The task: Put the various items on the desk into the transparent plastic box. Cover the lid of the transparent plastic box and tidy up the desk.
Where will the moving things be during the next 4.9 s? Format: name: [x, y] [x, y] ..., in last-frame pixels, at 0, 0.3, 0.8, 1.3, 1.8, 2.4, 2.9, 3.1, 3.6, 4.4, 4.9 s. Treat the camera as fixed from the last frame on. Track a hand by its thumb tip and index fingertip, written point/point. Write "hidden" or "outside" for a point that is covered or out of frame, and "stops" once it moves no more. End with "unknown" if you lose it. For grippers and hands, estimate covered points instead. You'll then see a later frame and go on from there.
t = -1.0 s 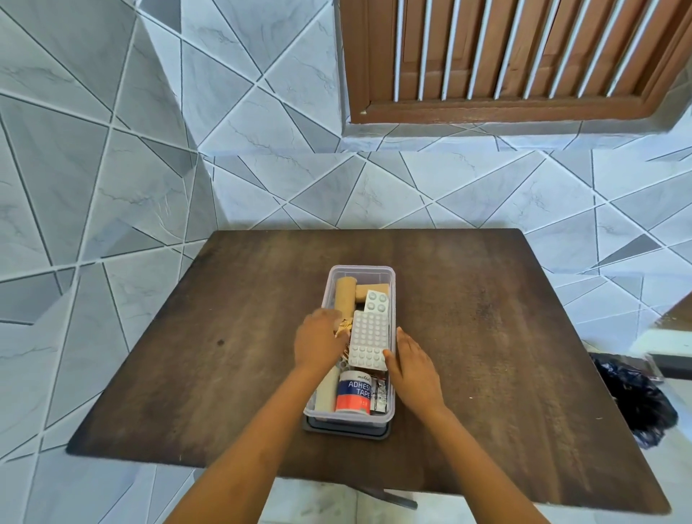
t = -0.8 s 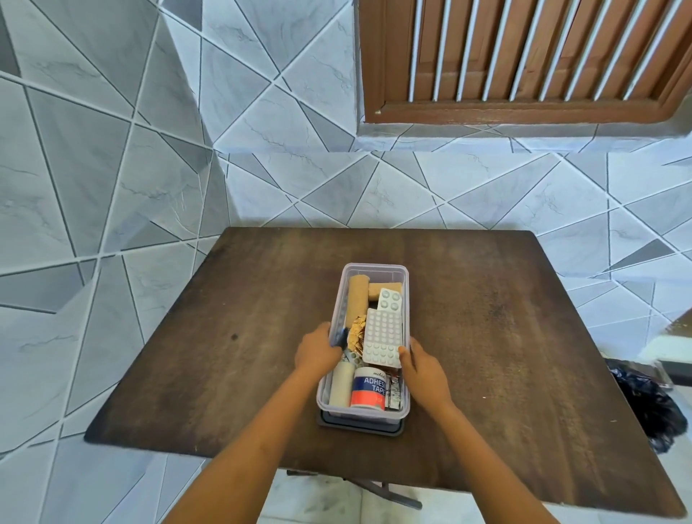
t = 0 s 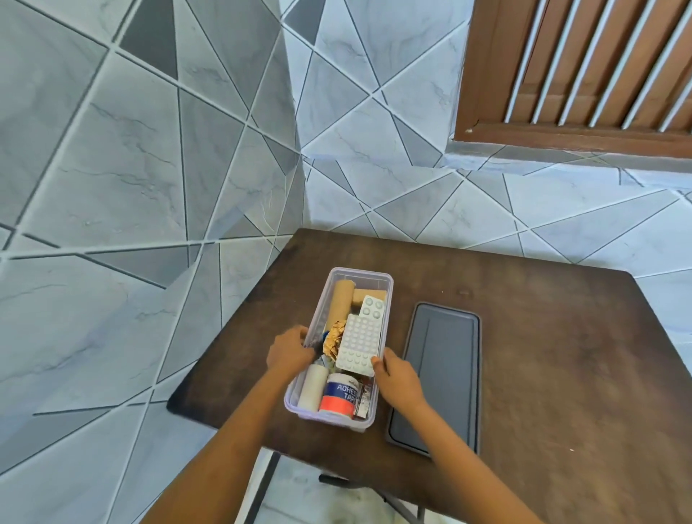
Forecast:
transparent plastic box of medical supplies: [344, 348] [365, 357] [434, 362] [442, 365] [447, 365] [444, 374] [444, 374] [444, 374] [443, 370] [444, 365] [443, 365]
dark gray plastic lid: [439, 376] [439, 376] [439, 376] [519, 391] [522, 376] [455, 359] [443, 360] stops
left hand: [317, 347]/[311, 334] [340, 354]/[334, 343] [403, 365]/[397, 348] [413, 366]/[405, 356] [415, 344]/[412, 350] [427, 329]/[424, 313] [409, 337]/[404, 320] [409, 335]/[399, 323] [408, 332]/[407, 338] [400, 359]/[398, 376] [410, 319]/[408, 322]
right hand: [374, 354]/[374, 348] [398, 367]/[396, 363] [470, 375]/[467, 375] [516, 415]/[573, 408] [533, 364]/[545, 368] [435, 366]/[445, 337] [476, 369]/[491, 357] [484, 366]/[476, 363] [482, 364]/[478, 365] [485, 390]/[483, 410] [483, 344]/[476, 350]

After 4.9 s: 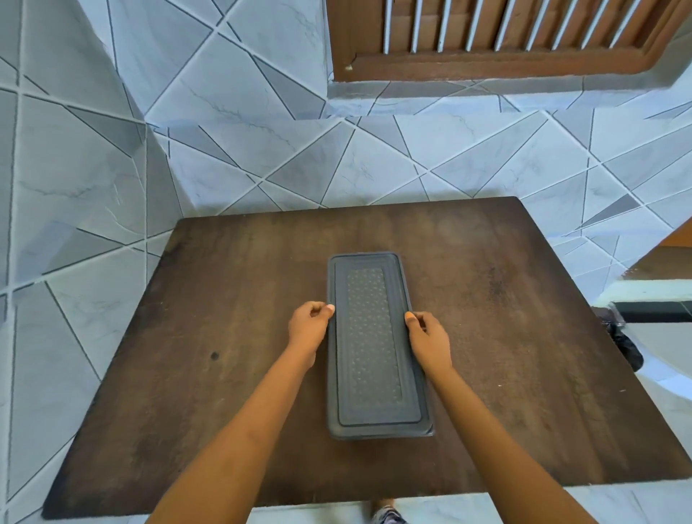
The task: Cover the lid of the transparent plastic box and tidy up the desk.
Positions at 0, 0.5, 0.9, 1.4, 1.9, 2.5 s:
transparent plastic box of medical supplies: [374, 351] [374, 344] [374, 342] [373, 358] [375, 364] [367, 307]
dark gray plastic lid: [374, 339] [372, 344] [372, 344] [372, 349] [375, 350] [366, 292]
left hand: [330, 306]/[330, 308] [335, 251]/[331, 267] [333, 252]/[329, 267] [334, 284]/[333, 293] [347, 361]/[332, 346] [346, 328]/[332, 317]
right hand: [408, 314]/[403, 320] [396, 253]/[395, 267] [394, 253]/[395, 263] [401, 289]/[399, 293] [402, 365]/[414, 339] [390, 330]/[407, 303]

